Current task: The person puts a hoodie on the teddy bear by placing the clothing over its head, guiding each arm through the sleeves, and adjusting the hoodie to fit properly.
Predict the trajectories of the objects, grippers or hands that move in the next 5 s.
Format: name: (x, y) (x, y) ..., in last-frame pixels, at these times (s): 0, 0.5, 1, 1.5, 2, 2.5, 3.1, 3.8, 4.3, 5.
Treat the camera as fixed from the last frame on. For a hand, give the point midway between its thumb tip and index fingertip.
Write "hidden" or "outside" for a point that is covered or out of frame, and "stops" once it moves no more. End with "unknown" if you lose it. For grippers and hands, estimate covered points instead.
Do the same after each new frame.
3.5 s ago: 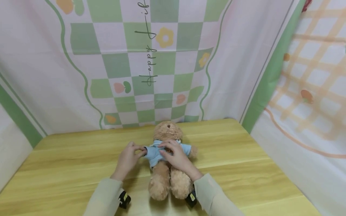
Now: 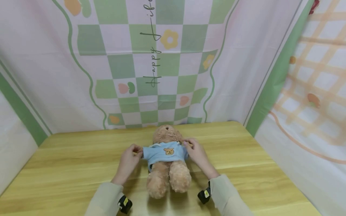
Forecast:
tan teddy bear: (168, 160) (164, 159) (164, 157) (164, 156) (165, 155) (163, 156) (161, 157) (161, 157) (161, 159) (162, 156)
light blue toy hoodie: (165, 153) (163, 152) (161, 149) stops
left hand: (149, 151) (151, 151) (152, 150) (152, 149) (149, 147) (153, 149) (165, 159) (161, 155) (164, 164) (164, 163)
right hand: (187, 143) (187, 145) (188, 143) (190, 142) (193, 144) (181, 152) (181, 151) (181, 154) (179, 161) (179, 151)

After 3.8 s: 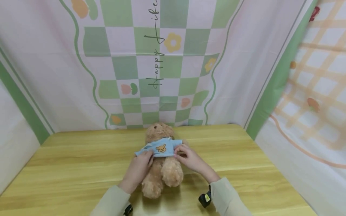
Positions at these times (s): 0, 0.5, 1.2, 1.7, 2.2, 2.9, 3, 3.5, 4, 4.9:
left hand: (161, 156) (165, 165) (165, 164) (161, 161) (165, 163) (167, 163) stops
right hand: (181, 155) (179, 162) (179, 152) (175, 140) (179, 142) (175, 140) (177, 139) (192, 152) (187, 150) (192, 147)

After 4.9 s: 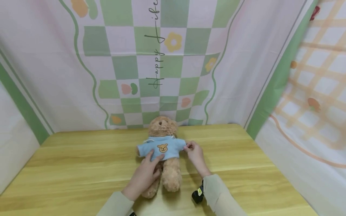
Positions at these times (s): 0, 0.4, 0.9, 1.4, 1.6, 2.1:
left hand: (169, 161) (163, 153) (150, 139) (148, 142) (148, 142) (151, 144)
right hand: (192, 147) (186, 144) (188, 147) (188, 146) (188, 146) (187, 142)

